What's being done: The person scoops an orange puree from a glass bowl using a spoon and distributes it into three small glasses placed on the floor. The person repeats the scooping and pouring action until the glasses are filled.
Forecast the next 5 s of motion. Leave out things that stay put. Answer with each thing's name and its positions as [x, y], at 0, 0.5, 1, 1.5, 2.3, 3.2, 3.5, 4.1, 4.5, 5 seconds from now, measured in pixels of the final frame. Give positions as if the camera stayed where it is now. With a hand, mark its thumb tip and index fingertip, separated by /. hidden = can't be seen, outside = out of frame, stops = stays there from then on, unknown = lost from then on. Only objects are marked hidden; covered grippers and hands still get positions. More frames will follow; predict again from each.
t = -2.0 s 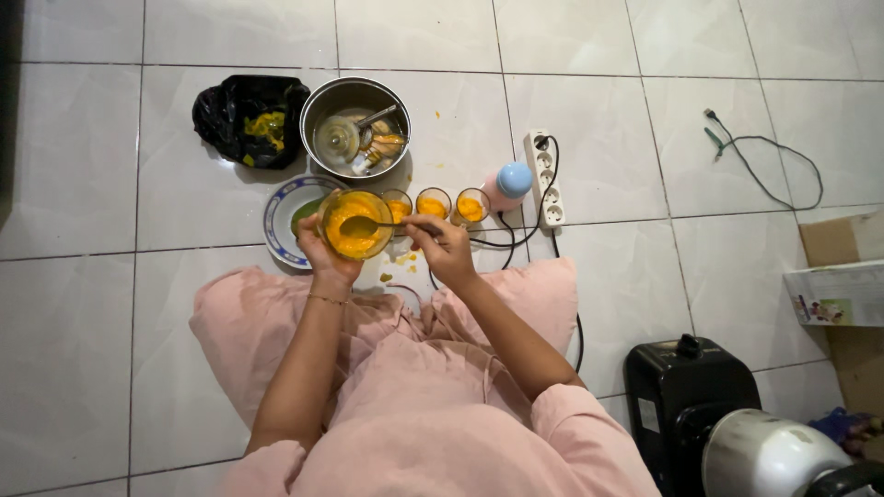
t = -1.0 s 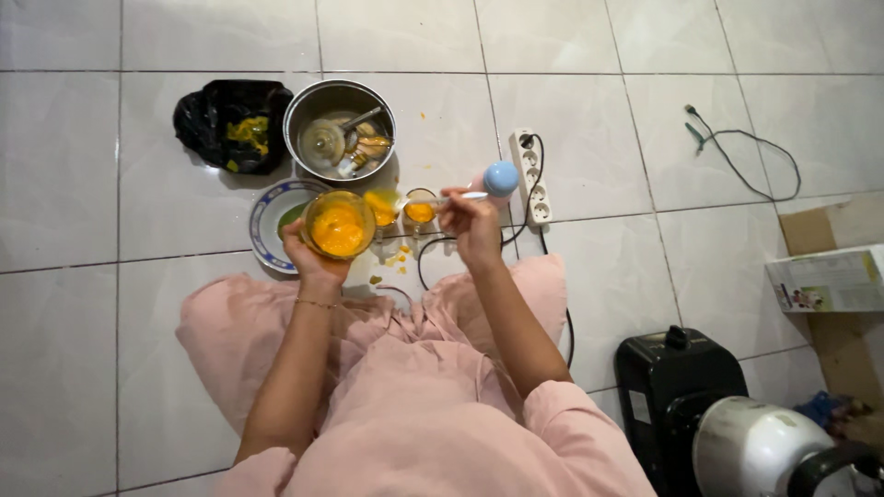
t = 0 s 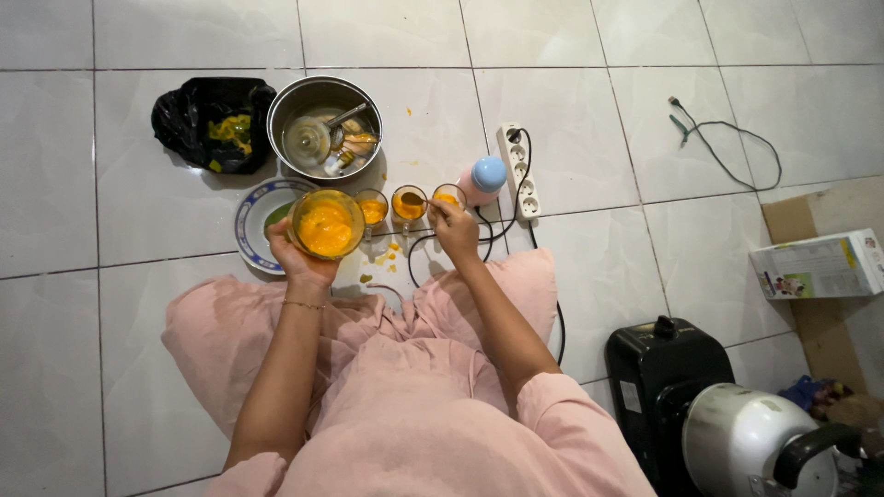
glass bowl of orange puree: [326, 224] [330, 228] [332, 225] [339, 227] [338, 224] [353, 231] stops
metal spoon: [428, 202] [428, 205] [452, 179] [369, 222] [374, 228] [454, 187] [476, 192] [465, 200] stops
left hand: [283, 217]/[307, 196] [286, 219]/[309, 196] [290, 217]/[313, 195] [293, 216]/[320, 191] [293, 213]/[321, 189] [312, 221]/[338, 204] [319, 221]/[347, 205] [319, 220]/[346, 204] [319, 221]/[345, 205] [312, 220]/[340, 202]
right hand: [435, 208]/[430, 200] [433, 211]/[430, 201] [475, 177]/[469, 176] [396, 221]/[387, 215] [400, 225]/[392, 219] [485, 185]/[478, 181] [491, 193]/[489, 190] [467, 200]/[468, 195] stops

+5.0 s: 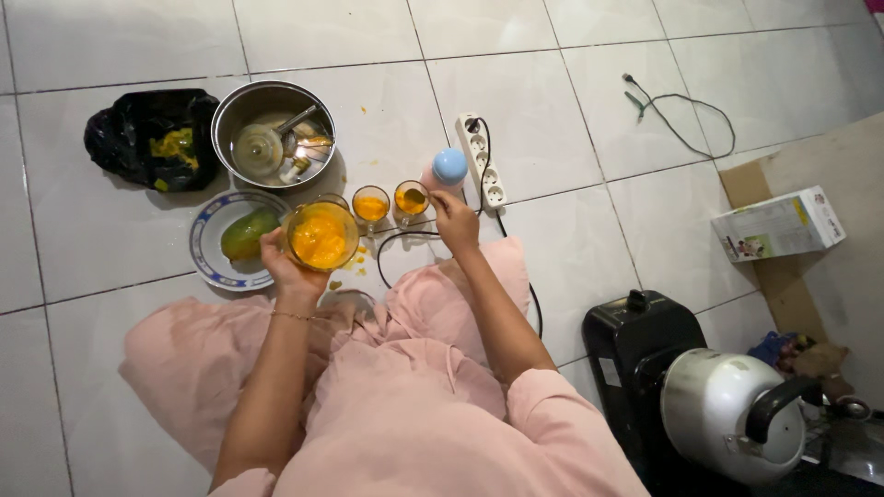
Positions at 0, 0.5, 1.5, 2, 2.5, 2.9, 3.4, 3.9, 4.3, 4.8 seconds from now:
glass bowl of orange puree: [320, 236] [323, 234] [323, 234] [322, 244] [313, 244] [311, 239] [297, 232] [279, 234] [275, 238] [292, 241]
metal spoon: [431, 197] [429, 195] [439, 189] [364, 226] [341, 235] [344, 241] [344, 230] [375, 197] [361, 207] [385, 178]
left hand: [274, 229]/[302, 208] [277, 227]/[304, 208] [278, 226]/[304, 207] [275, 232]/[304, 206] [267, 232]/[295, 204] [262, 230]/[291, 204] [250, 230]/[276, 208] [235, 238]/[261, 212] [232, 242]/[260, 218] [244, 234]/[269, 208]
right hand: [435, 199]/[434, 192] [437, 199]/[435, 190] [457, 189]/[453, 186] [400, 223]/[391, 216] [361, 239]/[353, 231] [365, 242]/[355, 235] [372, 221]/[364, 219] [392, 197]/[388, 193] [371, 215]/[368, 206] [420, 178]/[409, 174]

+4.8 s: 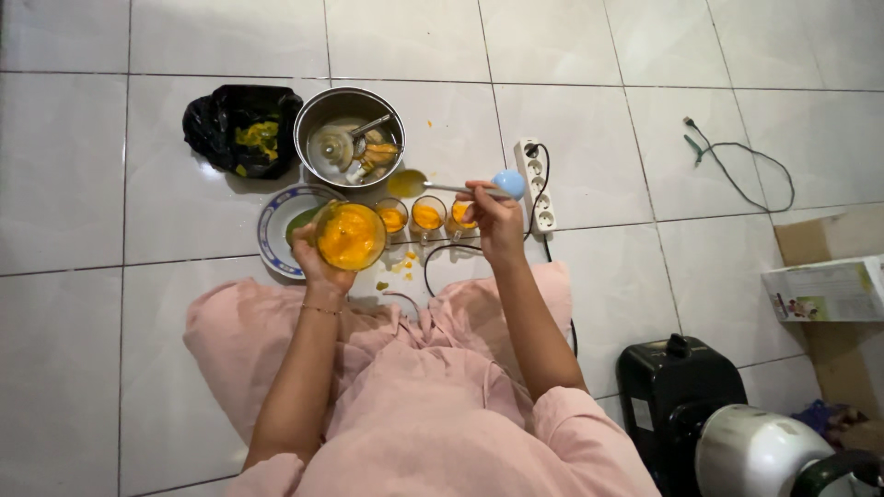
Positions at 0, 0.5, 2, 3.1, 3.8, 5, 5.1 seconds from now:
glass bowl of orange puree: [349, 236] [368, 238] [363, 234] [363, 236] [362, 234] [370, 234] [370, 234]
metal spoon: [445, 186] [396, 231] [430, 220] [440, 213] [451, 204] [403, 233] [404, 235]
left hand: [309, 223]/[333, 203] [326, 221]/[355, 199] [324, 221]/[349, 203] [324, 223]/[349, 204] [321, 221]/[347, 201] [328, 217]/[356, 196] [328, 217]/[356, 196]
right hand: [478, 191]/[468, 186] [420, 236]/[411, 228] [464, 211]/[452, 210] [449, 219]/[446, 212] [464, 207]/[462, 202] [428, 235]/[420, 229] [428, 235]/[420, 229]

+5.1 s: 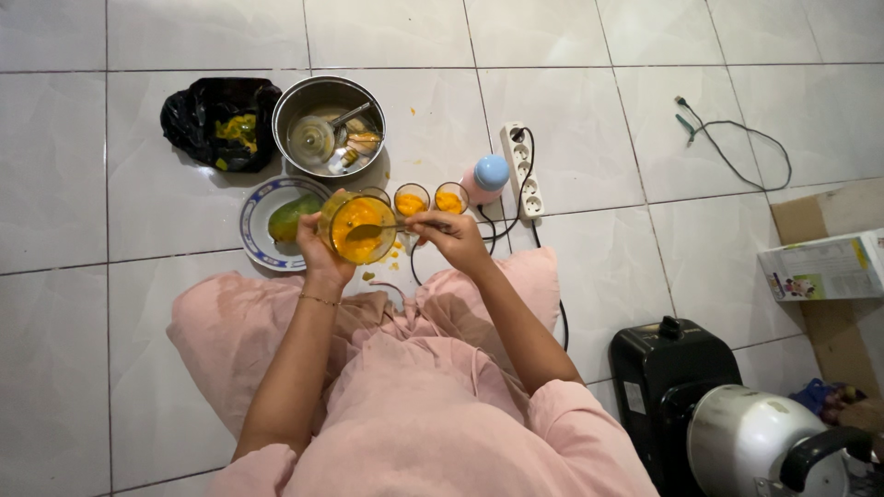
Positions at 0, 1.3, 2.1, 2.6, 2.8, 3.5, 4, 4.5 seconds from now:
metal spoon: [394, 228] [479, 195] [467, 198] [477, 192] [472, 179] [370, 218] [372, 228] [378, 229]
left hand: [315, 212]/[344, 190] [322, 214]/[348, 197] [322, 214]/[348, 198] [320, 214]/[346, 197] [318, 213]/[345, 193] [299, 214]/[326, 187] stops
right hand: [417, 227]/[409, 222] [492, 194]/[489, 192] [471, 201]/[470, 196] [493, 191]/[490, 187] [501, 184]/[494, 181] [396, 224]/[389, 215] stops

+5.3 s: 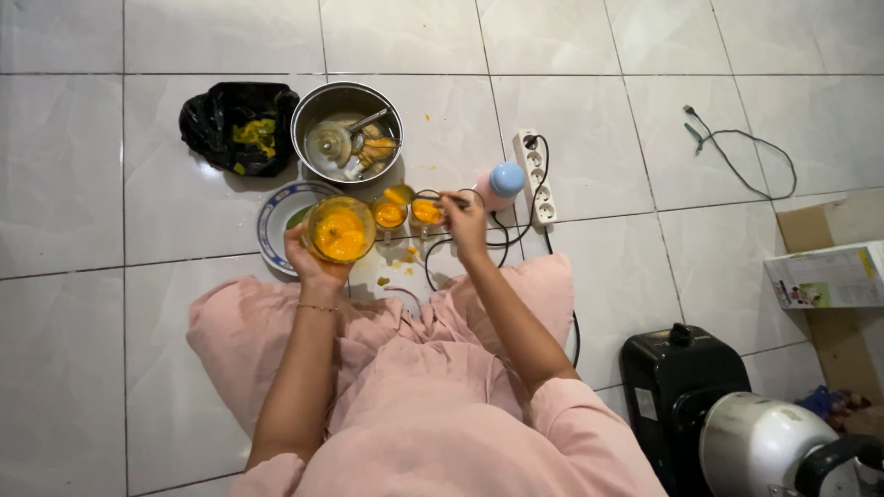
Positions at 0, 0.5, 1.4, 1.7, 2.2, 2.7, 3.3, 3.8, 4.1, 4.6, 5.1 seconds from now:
glass bowl of orange puree: [340, 231] [339, 230] [343, 230] [352, 232] [361, 235] [359, 232] [349, 229] [348, 231] [348, 230] [352, 231] [359, 232]
metal spoon: [424, 197] [410, 207] [432, 189] [401, 213] [397, 230] [395, 235] [443, 202] [435, 209] [436, 206] [446, 200] [437, 203]
left hand: [299, 223]/[323, 204] [296, 222]/[322, 202] [301, 220]/[325, 199] [307, 220]/[332, 196] [316, 219]/[344, 196] [315, 220]/[341, 197] [306, 221]/[334, 204] [308, 223]/[335, 206] [307, 223]/[335, 206] [308, 221]/[336, 204] [316, 220]/[340, 201]
right hand: [445, 199]/[441, 194] [419, 216]/[416, 207] [459, 186]/[450, 184] [443, 213]/[436, 205] [419, 234]/[411, 226] [417, 233]/[408, 228] [472, 198]/[464, 194] [444, 217]/[440, 210] [444, 215]/[441, 205] [460, 204]/[457, 197] [471, 202]/[460, 198]

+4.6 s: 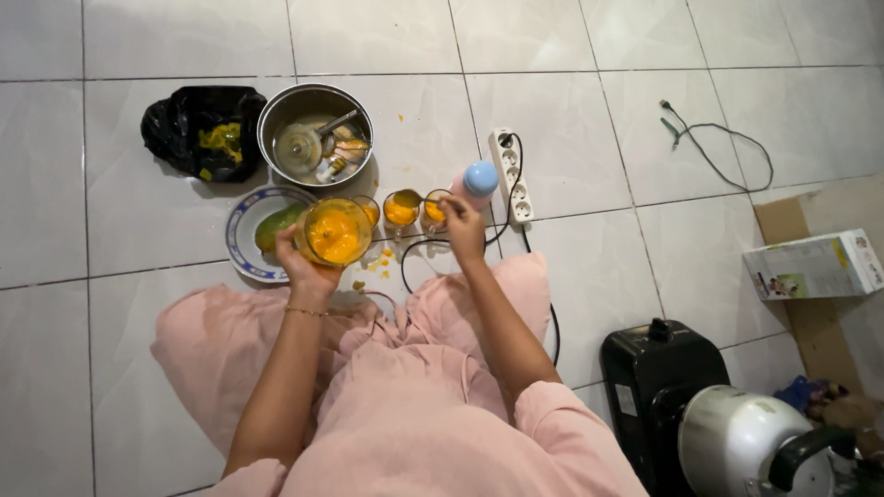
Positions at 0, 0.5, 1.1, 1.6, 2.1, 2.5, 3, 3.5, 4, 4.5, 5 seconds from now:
glass bowl of orange puree: [334, 233] [342, 234] [348, 239] [344, 236] [350, 236] [357, 234] [356, 234] [354, 234] [343, 234] stops
metal spoon: [430, 200] [420, 204] [375, 233] [377, 241] [431, 209] [460, 201] [454, 206] [457, 204] [401, 216] [367, 237] [369, 243]
left hand: [289, 225]/[317, 207] [297, 224]/[321, 204] [303, 227]/[329, 202] [297, 226]/[323, 199] [308, 224]/[332, 204] [316, 223]/[341, 202] unknown
right hand: [443, 203]/[440, 197] [453, 201]/[442, 197] [396, 238]/[388, 228] [401, 240]/[393, 234] [460, 208]/[451, 204] [472, 204]/[469, 197] [459, 212]/[458, 205] [464, 210]/[462, 203] [439, 223]/[434, 214] [395, 245]/[384, 234] [391, 245]/[384, 238]

